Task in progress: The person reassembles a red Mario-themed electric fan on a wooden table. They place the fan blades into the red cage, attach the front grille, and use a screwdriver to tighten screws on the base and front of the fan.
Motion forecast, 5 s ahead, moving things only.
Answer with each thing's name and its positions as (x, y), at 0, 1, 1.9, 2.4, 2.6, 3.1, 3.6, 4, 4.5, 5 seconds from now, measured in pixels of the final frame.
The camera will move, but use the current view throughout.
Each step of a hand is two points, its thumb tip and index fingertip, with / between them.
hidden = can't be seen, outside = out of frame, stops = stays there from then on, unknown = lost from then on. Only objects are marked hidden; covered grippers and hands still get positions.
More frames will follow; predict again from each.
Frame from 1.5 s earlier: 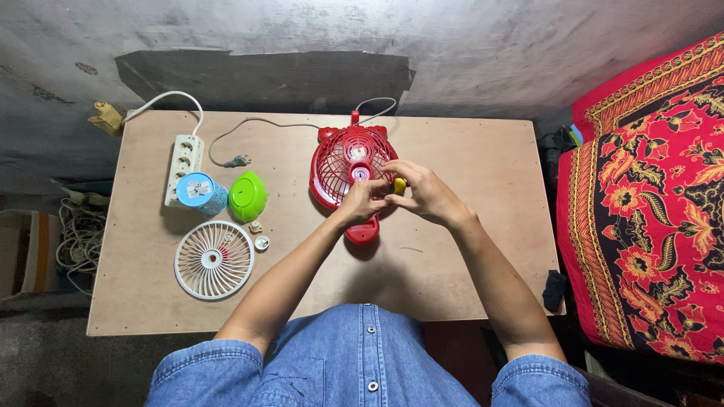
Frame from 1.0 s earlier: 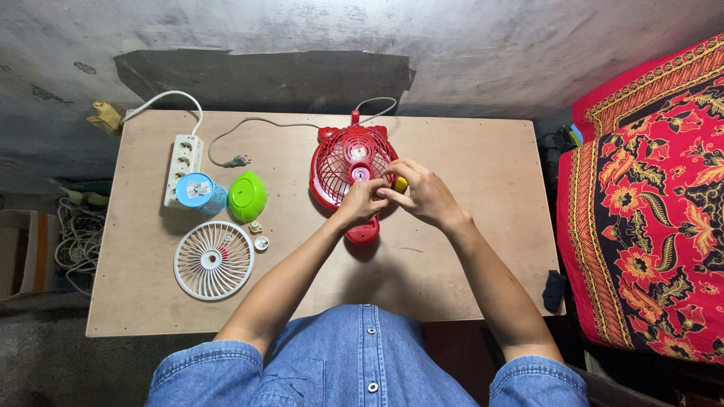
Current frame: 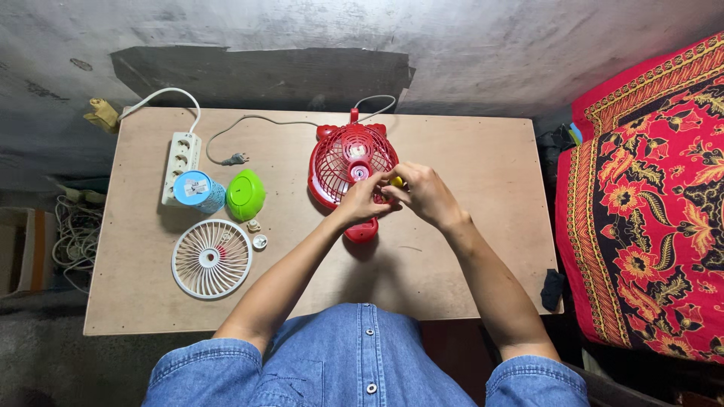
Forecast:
yellow and black screwdriver: (396, 182) (395, 184) (404, 171) stops
left hand: (394, 207)/(391, 181) (387, 201)/(379, 190) (394, 193)/(397, 179) (394, 189)/(396, 175) (394, 190)/(396, 177) (398, 196)/(394, 166) (399, 191)/(401, 185) (399, 189)/(398, 175) (399, 189)/(388, 173) (401, 195)/(393, 170)
right hand: (385, 191)/(392, 179) (382, 189)/(401, 177) (395, 175)/(405, 158) (395, 172)/(404, 157) (395, 172)/(405, 156) (396, 181)/(405, 168) (394, 181)/(393, 168) (388, 169)/(404, 160) (390, 169)/(413, 167) (389, 173)/(409, 168)

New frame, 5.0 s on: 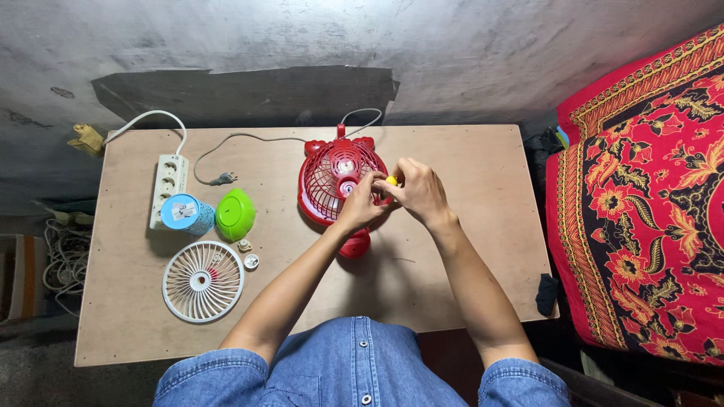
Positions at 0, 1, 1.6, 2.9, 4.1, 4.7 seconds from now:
right hand: (378, 184)/(397, 178) (382, 187)/(383, 175) (378, 186)/(390, 176) (374, 181)/(391, 172) (377, 184)/(383, 166) (380, 188)/(376, 167)

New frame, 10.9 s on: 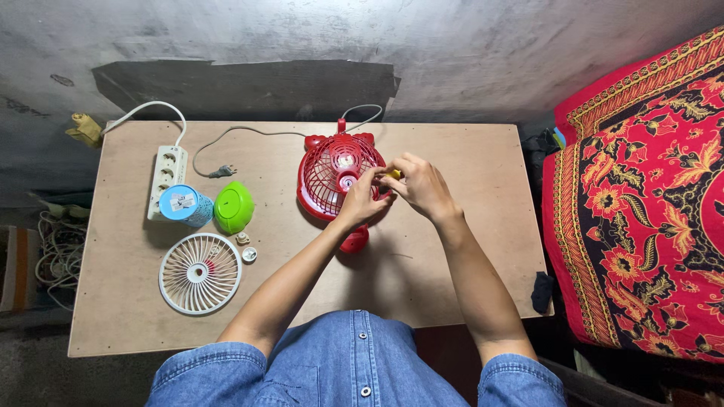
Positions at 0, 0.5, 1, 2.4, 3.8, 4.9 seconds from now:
left hand: (391, 197)/(384, 172) (387, 192)/(386, 178) (385, 194)/(383, 187) (389, 193)/(381, 168) (385, 191)/(381, 180) (375, 188)/(379, 178)
right hand: (382, 182)/(389, 172) (384, 183)/(380, 168) (379, 186)/(377, 165) (378, 175)/(391, 166) (379, 179)/(380, 162) (409, 160)/(419, 145)

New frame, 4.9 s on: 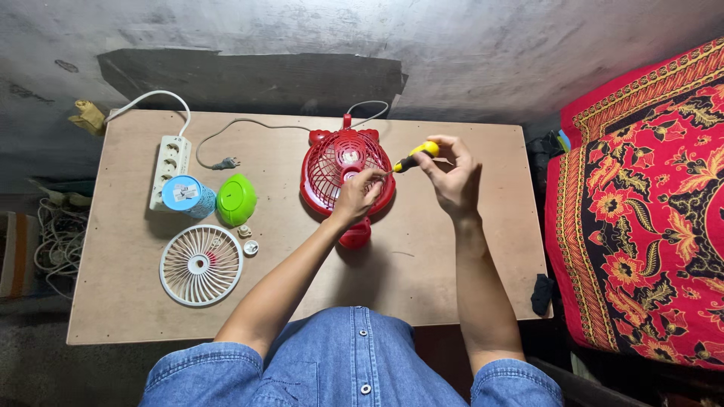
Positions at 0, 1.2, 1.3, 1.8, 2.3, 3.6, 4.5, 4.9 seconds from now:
yellow and black screwdriver: (408, 162) (284, 216) (283, 215) (311, 213) (419, 205) (437, 197) (401, 189) (401, 190)
left hand: (380, 184)/(384, 174) (213, 207)/(210, 213) (216, 208)/(215, 213) (251, 201)/(250, 201) (363, 195)/(363, 189) (415, 206)/(410, 185) (366, 181)/(355, 159) (365, 182)/(355, 160)
right hand: (416, 157)/(427, 142) (282, 224)/(284, 212) (281, 224)/(283, 211) (305, 220)/(310, 207) (413, 209)/(415, 200) (422, 207)/(418, 206) (392, 192)/(394, 190) (392, 193)/(394, 191)

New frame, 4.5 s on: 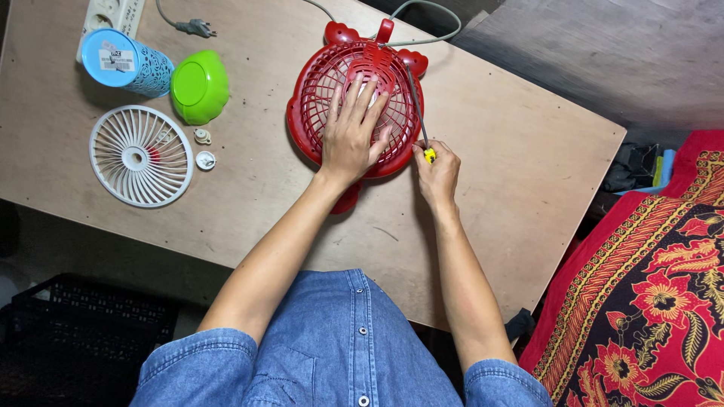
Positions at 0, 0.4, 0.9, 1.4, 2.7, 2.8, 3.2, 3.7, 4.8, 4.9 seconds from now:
yellow and black screwdriver: (428, 146) (427, 148) (490, 171) (518, 158) (470, 142) (474, 142) (466, 140) (462, 132) (473, 142) (475, 143)
red electric fan body: (355, 111) (355, 112) (359, 111) (363, 115) (365, 116) (366, 115) (366, 118) stops
left hand: (388, 128)/(385, 93) (386, 127)/(384, 94) (389, 128)/(388, 94) (391, 130)/(389, 98) (393, 131)/(393, 95) (396, 129)/(395, 96) (399, 131)/(401, 96) (444, 136)/(441, 120) (456, 146)/(449, 121) (453, 142)/(450, 123)
right hand: (416, 145)/(419, 143) (415, 147)/(419, 144) (489, 183)/(496, 156) (499, 164)/(505, 163) (457, 153)/(495, 122) (457, 152)/(497, 110) (456, 149)/(476, 128) (440, 130)/(470, 121) (459, 138)/(489, 135) (464, 146)/(490, 130)

